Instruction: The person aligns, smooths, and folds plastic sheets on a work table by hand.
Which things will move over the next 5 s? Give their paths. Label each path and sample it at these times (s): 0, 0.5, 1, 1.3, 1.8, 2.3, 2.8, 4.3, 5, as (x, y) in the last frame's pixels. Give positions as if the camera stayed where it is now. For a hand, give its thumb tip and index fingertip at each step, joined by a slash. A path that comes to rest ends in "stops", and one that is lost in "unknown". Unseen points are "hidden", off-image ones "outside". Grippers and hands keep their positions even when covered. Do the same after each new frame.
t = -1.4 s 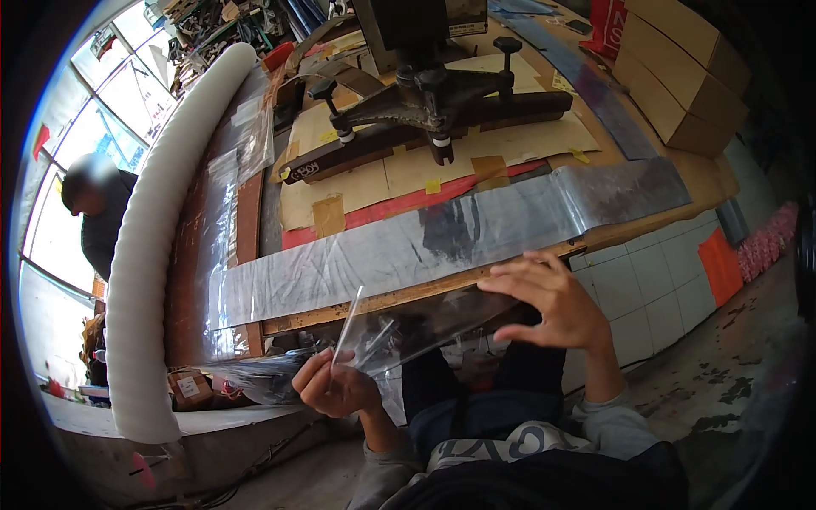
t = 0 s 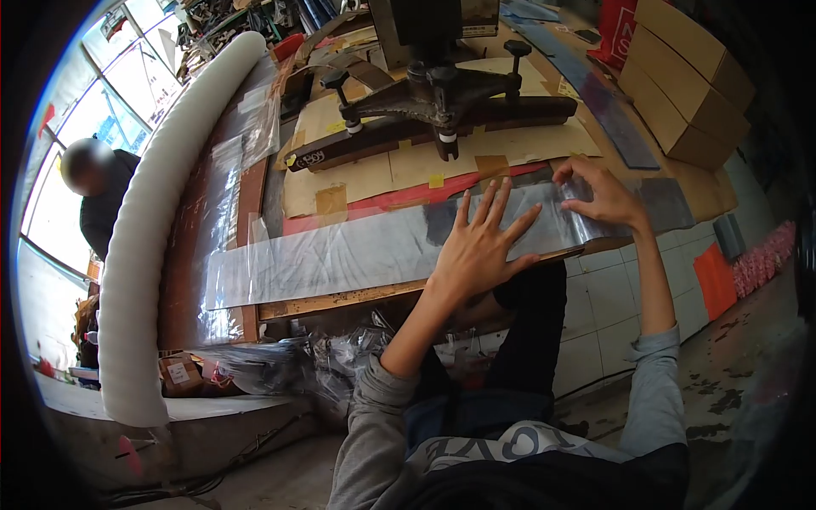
clear plastic sheet: (421, 240) (407, 243) (533, 223) (538, 222) (483, 242) (463, 240) (439, 248) (425, 242) (425, 242)
left hand: (539, 257)/(537, 204) (533, 244)/(523, 191) (532, 240)/(516, 192) (532, 241)/(510, 190) (545, 331)/(556, 278) (454, 251)/(415, 207) (481, 274)/(469, 243) (452, 234)/(452, 211) (449, 240)/(448, 216)
right hand: (564, 209)/(557, 182) (570, 210)/(577, 190) (671, 207)/(679, 200) (668, 198)/(671, 199) (590, 297)/(571, 302) (523, 221)/(527, 188) (498, 206)/(496, 196) (476, 168)/(485, 160) (474, 174)/(482, 169)

